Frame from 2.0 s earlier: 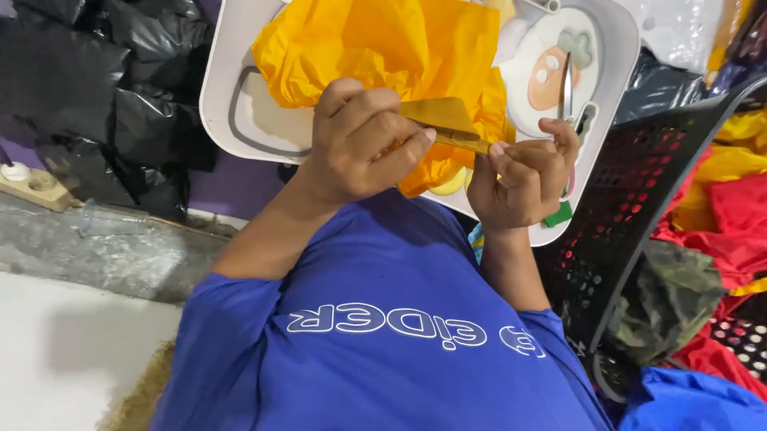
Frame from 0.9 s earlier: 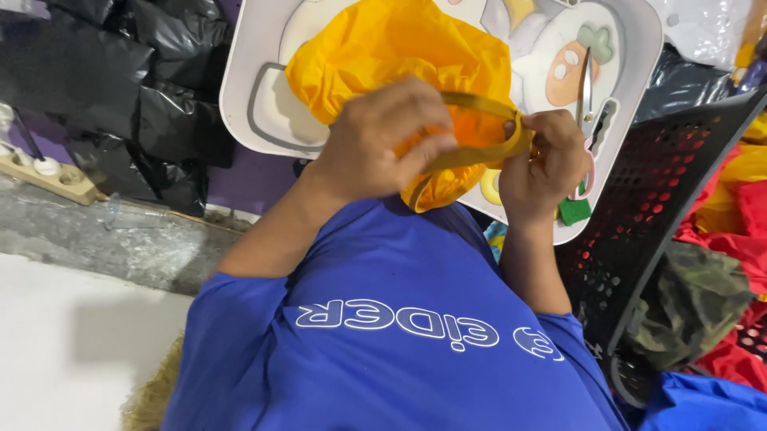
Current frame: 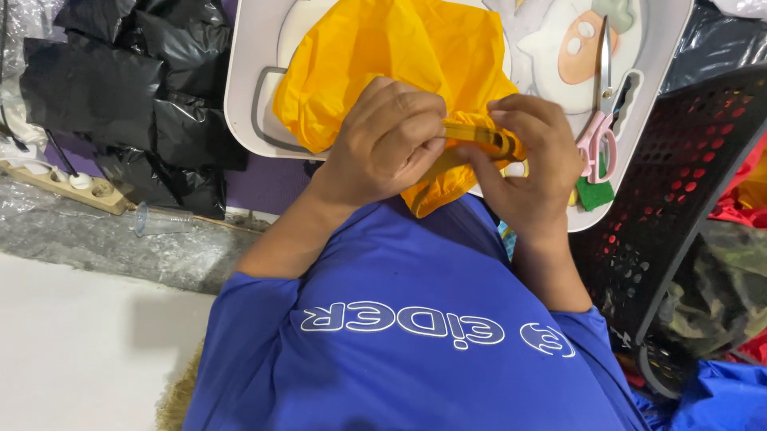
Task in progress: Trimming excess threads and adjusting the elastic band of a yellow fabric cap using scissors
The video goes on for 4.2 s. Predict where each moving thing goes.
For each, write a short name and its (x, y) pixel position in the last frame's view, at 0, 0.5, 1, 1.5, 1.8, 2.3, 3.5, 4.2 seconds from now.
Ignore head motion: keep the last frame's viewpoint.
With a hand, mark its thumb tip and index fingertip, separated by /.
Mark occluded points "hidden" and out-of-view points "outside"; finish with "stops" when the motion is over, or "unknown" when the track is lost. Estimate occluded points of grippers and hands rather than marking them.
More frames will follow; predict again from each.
yellow fabric cap: (401, 74) (450, 96) (462, 117) (461, 118) (470, 118) (485, 101) (464, 104) (460, 99)
left hand: (440, 120)/(438, 127) (387, 89)/(387, 103) (349, 104)/(360, 100) (352, 99)/(359, 93) (413, 131)/(408, 112) (513, 165)/(506, 122) (478, 162)/(487, 159) (494, 159)/(501, 142)
right hand: (460, 144)/(499, 117) (562, 121)/(575, 140) (595, 138)/(586, 139) (588, 147)/(577, 146) (576, 147)/(554, 141) (526, 158)/(537, 134) (512, 153)/(515, 143) (510, 149)/(519, 144)

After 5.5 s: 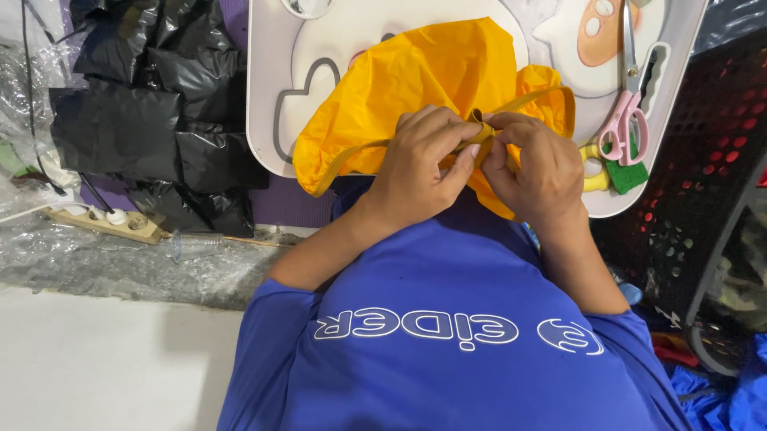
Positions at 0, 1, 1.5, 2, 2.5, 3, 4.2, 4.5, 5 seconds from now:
left hand: (476, 145)/(488, 132) (481, 137)/(483, 142) (479, 137)/(482, 139) (479, 138)/(484, 140) (471, 132)/(473, 138) (475, 135)/(480, 142) (471, 126)/(469, 128) (468, 123)/(465, 125) (459, 125)/(461, 124)
right hand: (500, 130)/(501, 134) (497, 132)/(496, 130) (494, 128)/(490, 131) (491, 129)/(490, 125) (500, 123)/(502, 115) (493, 123)/(495, 129) (624, 140)/(650, 129) (626, 142)/(641, 136) (631, 143)/(646, 130)

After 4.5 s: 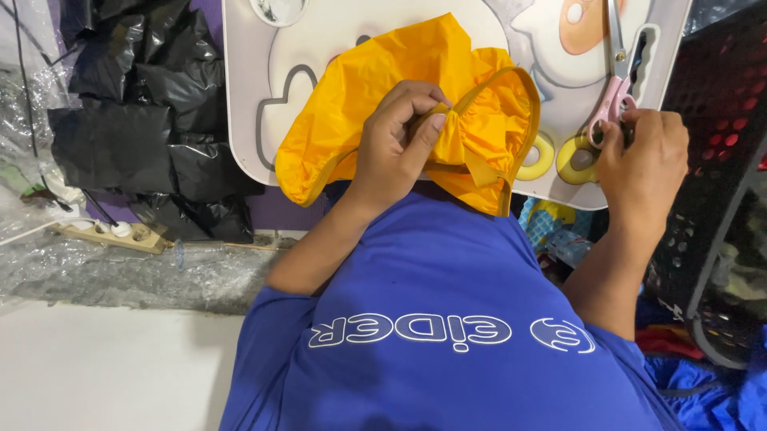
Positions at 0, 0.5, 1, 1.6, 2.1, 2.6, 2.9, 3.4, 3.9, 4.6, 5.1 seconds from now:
yellow fabric cap: (410, 86) (402, 91) (399, 85) (388, 82) (385, 81) (384, 83) (381, 84) (381, 85) (378, 84) (374, 87) (370, 88)
pink-handled scissors: (620, 69) (615, 70) (628, 101) (504, 148) (504, 146) (506, 149) (544, 133) (508, 146) (525, 132) (567, 110) (525, 148)
left hand: (444, 120)/(442, 123) (436, 123)/(437, 122) (431, 116)/(431, 114) (426, 120)/(430, 111) (428, 128)/(430, 114) (431, 126)/(435, 115) (427, 124)/(433, 120) (427, 131)/(432, 117) (430, 127)/(434, 118) (414, 127)/(422, 115) (416, 130)/(420, 122)
right hand: (613, 129)/(627, 122) (618, 130)/(632, 115) (582, 182)/(600, 140) (518, 209)/(533, 169) (536, 205)/(542, 162) (543, 193)/(548, 163) (542, 195)/(569, 153) (534, 201)/(545, 167) (559, 186)/(558, 165) (562, 170)/(585, 144) (529, 204)/(556, 174)

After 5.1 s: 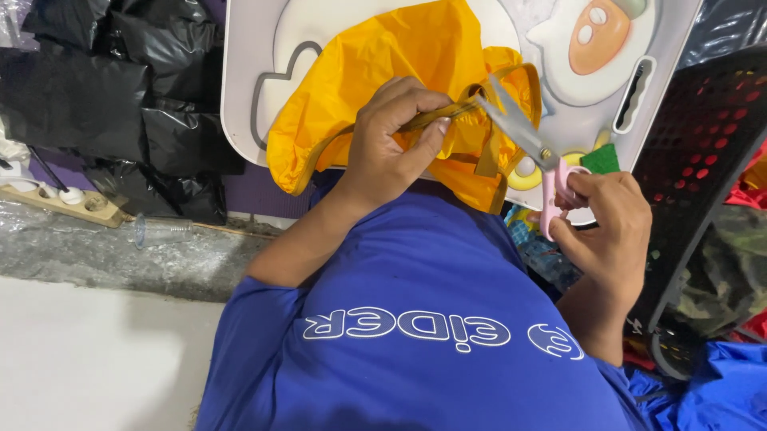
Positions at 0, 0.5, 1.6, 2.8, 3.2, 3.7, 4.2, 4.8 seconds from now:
yellow fabric cap: (405, 74) (399, 76) (394, 76) (386, 78) (387, 79) (384, 82) (383, 85) (393, 80)
left hand: (445, 126)/(451, 117) (444, 126)/(449, 112) (441, 131)/(446, 113) (446, 130)/(437, 118) (443, 133)/(438, 118) (442, 135)/(436, 122) (440, 141)/(433, 128) (439, 131)/(435, 113)
right hand: (535, 213)/(567, 187) (559, 213)/(572, 191) (564, 206)/(584, 186) (574, 216)/(575, 190) (568, 213)/(577, 188) (567, 217)/(575, 189) (563, 202)/(575, 186) (566, 214)/(571, 179)

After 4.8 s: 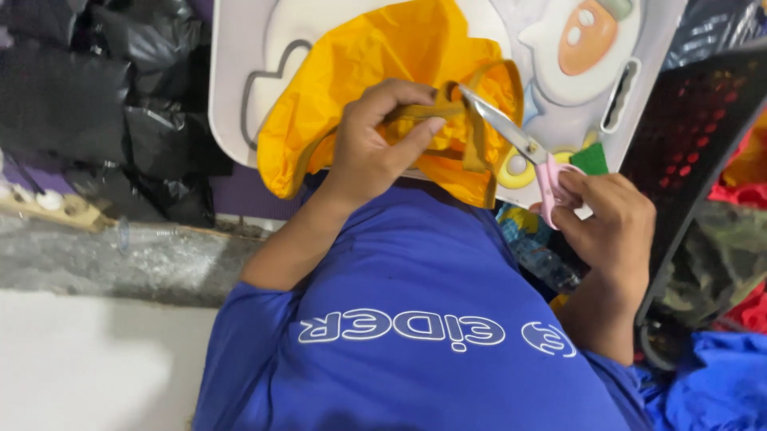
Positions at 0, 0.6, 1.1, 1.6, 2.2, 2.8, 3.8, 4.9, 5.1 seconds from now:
yellow fabric cap: (389, 77) (463, 85) (469, 81) (469, 87) (431, 89) (442, 94) (633, 13) (587, 142) (589, 134)
pink-handled scissors: (536, 152) (523, 113) (520, 110) (540, 121) (601, 92) (627, 83) stops
left hand: (436, 127)/(432, 110) (466, 127)/(453, 114) (459, 121)/(448, 111) (443, 130)/(451, 112) (460, 133)/(470, 130) (492, 150)/(490, 166) (597, 98)/(581, 108) (621, 128)/(655, 114) (639, 120)/(658, 99)
right hand: (560, 210)/(564, 175) (567, 134)/(529, 139) (546, 141)/(516, 141) (559, 155)/(549, 154) (603, 142)/(618, 123) (526, 156)/(523, 151) (589, 121)/(614, 152) (625, 105)/(610, 103) (610, 104)/(606, 104)

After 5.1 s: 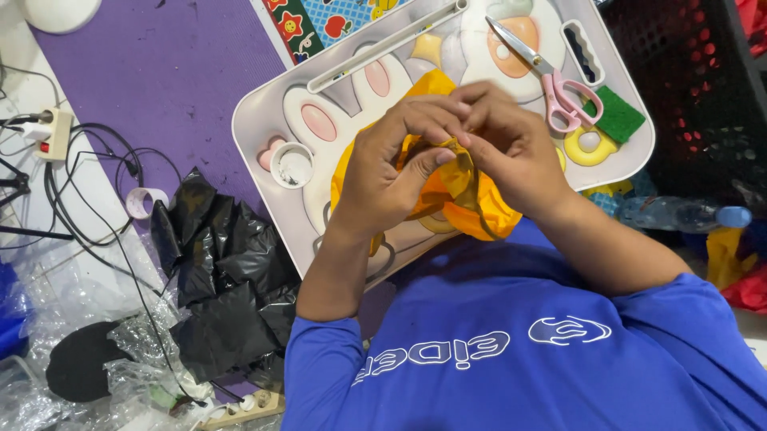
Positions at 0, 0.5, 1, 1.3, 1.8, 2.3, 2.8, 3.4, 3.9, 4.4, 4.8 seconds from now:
yellow fabric cap: (449, 177) (447, 167) (450, 168) (453, 168) (450, 154) (436, 167) (431, 170) (441, 205) (421, 213) (423, 220) (426, 217)
pink-handled scissors: (545, 71) (545, 71) (545, 71) (545, 71) (545, 71) (548, 75) (559, 69) (514, 133) (482, 144) (486, 140) (514, 125)
left hand: (455, 157)/(441, 147) (459, 148)/(454, 143) (461, 147)/(460, 139) (453, 149)/(454, 140) (441, 135)/(438, 116) (427, 129)/(415, 117) (426, 122)/(417, 114) (397, 128)/(376, 111) (373, 131)/(357, 111) (367, 129)/(350, 111) (359, 120)/(345, 103)
right hand: (461, 144)/(461, 145) (471, 151)/(476, 144) (478, 141)/(478, 144) (476, 147)/(476, 143) (549, 95)/(548, 82) (592, 110)/(607, 91) (577, 114)/(591, 109) (524, 215)/(514, 165) (495, 215)/(502, 171) (517, 195)/(510, 159) (508, 191)/(519, 157)

